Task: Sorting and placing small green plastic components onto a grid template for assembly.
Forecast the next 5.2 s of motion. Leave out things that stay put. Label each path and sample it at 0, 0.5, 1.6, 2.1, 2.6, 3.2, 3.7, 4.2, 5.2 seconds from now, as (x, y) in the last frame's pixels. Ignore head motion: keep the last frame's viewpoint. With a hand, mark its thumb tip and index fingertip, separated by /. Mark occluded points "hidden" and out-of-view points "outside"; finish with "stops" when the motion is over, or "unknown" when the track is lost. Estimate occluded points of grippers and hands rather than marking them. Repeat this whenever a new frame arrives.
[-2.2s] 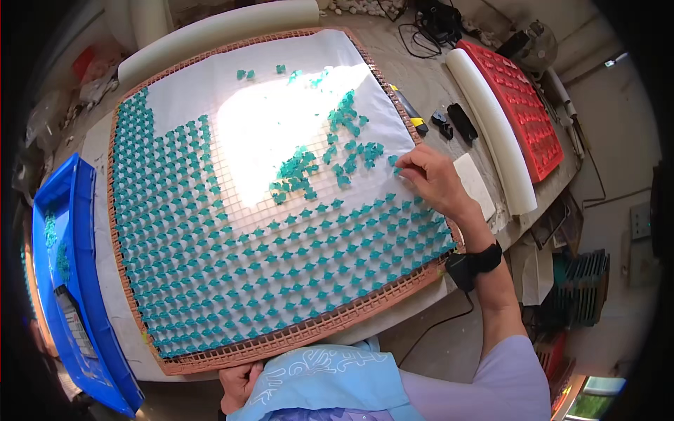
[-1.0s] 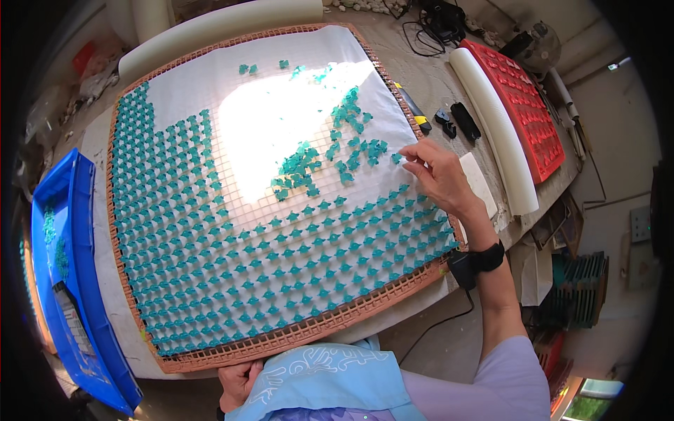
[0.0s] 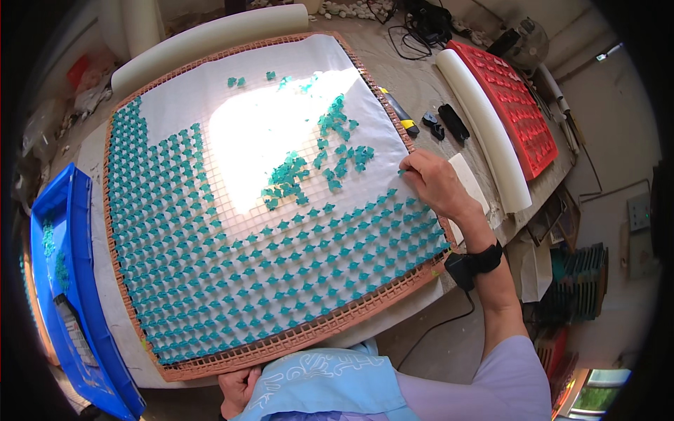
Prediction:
small green plastic piece: (400, 173) (406, 188) hidden (406, 188) (406, 188) hidden hidden hidden hidden
small green plastic piece: (360, 166) (360, 166) (380, 162) (400, 168) (417, 185) stops
small green plastic piece: (334, 184) (334, 184) (334, 184) (334, 184) (334, 184) (337, 182) (339, 185) (337, 189) (348, 198)
right hand: (409, 174)/(407, 168) (414, 188)/(414, 182) (386, 165)/(387, 157) (407, 170)/(407, 162) (422, 185)/(421, 180) (343, 193)/(344, 185) (349, 188)/(346, 181) (345, 191)/(343, 184) (357, 197)/(355, 190)

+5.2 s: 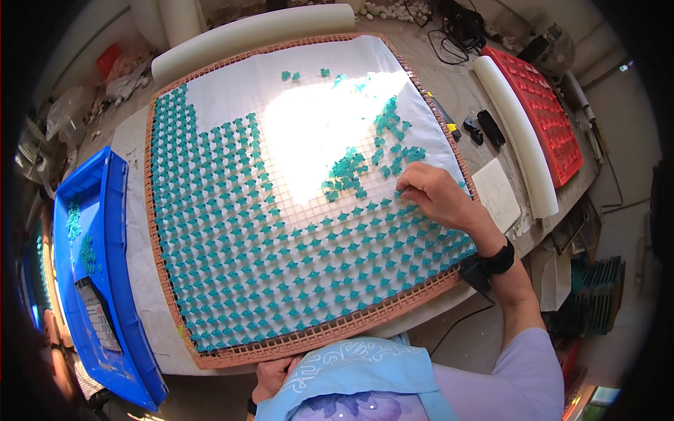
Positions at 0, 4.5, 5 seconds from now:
small green plastic piece: hidden (421, 176) (419, 190)
right hand: (406, 194)/(405, 187) (429, 179)/(427, 173) (423, 193)/(423, 186)

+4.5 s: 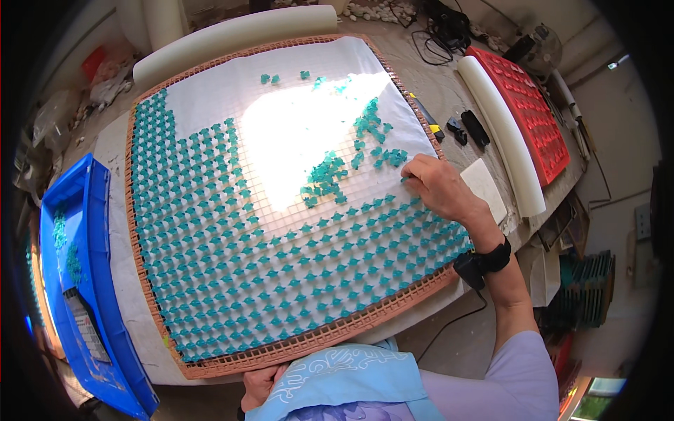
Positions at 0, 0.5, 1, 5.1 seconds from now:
small green plastic piece: (403, 179) (402, 193) (402, 193) hidden
right hand: (411, 182)/(409, 176) (405, 196)/(406, 189) (402, 166)/(397, 154) (424, 184)/(423, 177)

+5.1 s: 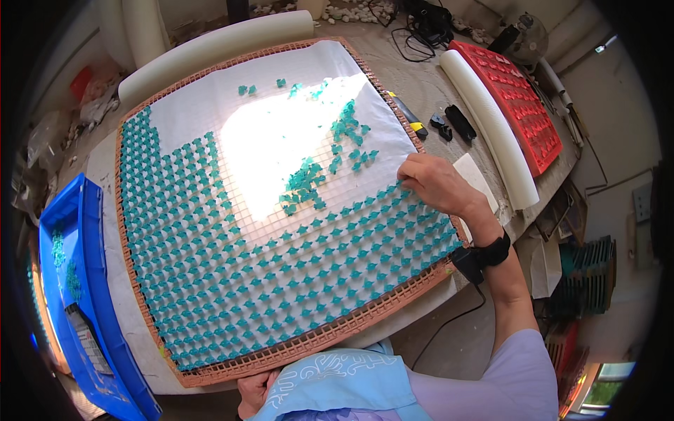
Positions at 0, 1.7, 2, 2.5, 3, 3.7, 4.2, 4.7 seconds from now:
small green plastic piece: hidden (363, 158) (363, 158) (363, 158) (397, 151) (422, 163) (421, 176) hidden
left hand: (276, 369)/(277, 368) (275, 372)/(276, 371) (277, 371)/(276, 370) (277, 370)/(277, 371) (278, 370)/(278, 371) (279, 368)/(276, 374) (279, 371)/(278, 375) (265, 372)/(260, 385)
right hand: (408, 184)/(406, 177) (421, 177)/(419, 171) (418, 178)/(417, 173) (393, 170)/(390, 157) (401, 158)/(396, 148) (427, 167)/(426, 160) (426, 178)/(425, 172) (372, 200)/(364, 187)

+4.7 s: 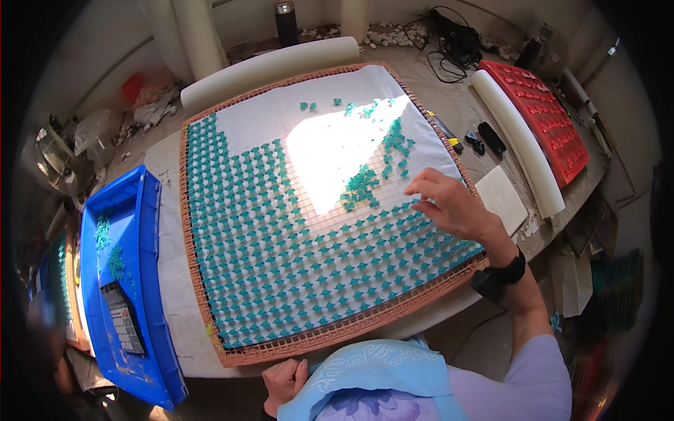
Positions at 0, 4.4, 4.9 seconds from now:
left hand: (305, 361)/(298, 374) (310, 361)/(307, 358) (310, 363)/(308, 359)
right hand: (417, 202)/(411, 191) (336, 208)/(335, 201) (339, 209)/(332, 205)

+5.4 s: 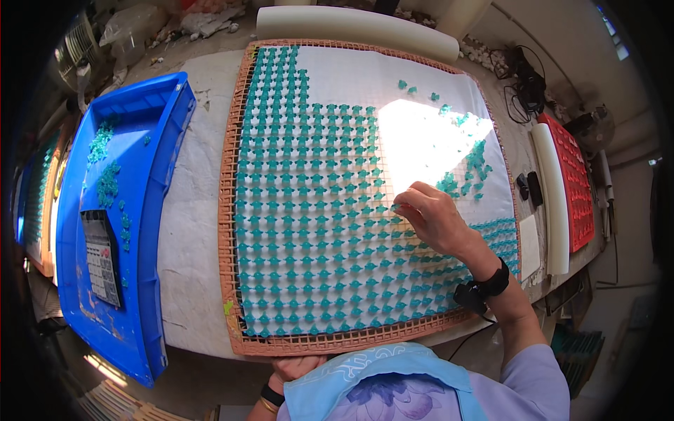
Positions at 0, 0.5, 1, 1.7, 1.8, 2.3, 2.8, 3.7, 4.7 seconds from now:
small green plastic piece: hidden (437, 180) (427, 197) (394, 195) stops
small green plastic piece: hidden hidden hidden hidden hidden hidden hidden (410, 184) (393, 183)
right hand: (400, 210)/(401, 205) (440, 182)/(438, 180) (425, 201)/(426, 194) (399, 200)/(398, 193) (398, 199)/(397, 192) (406, 200)/(402, 186) (396, 199)/(396, 192) (412, 189)/(415, 184) (396, 186)/(395, 180)

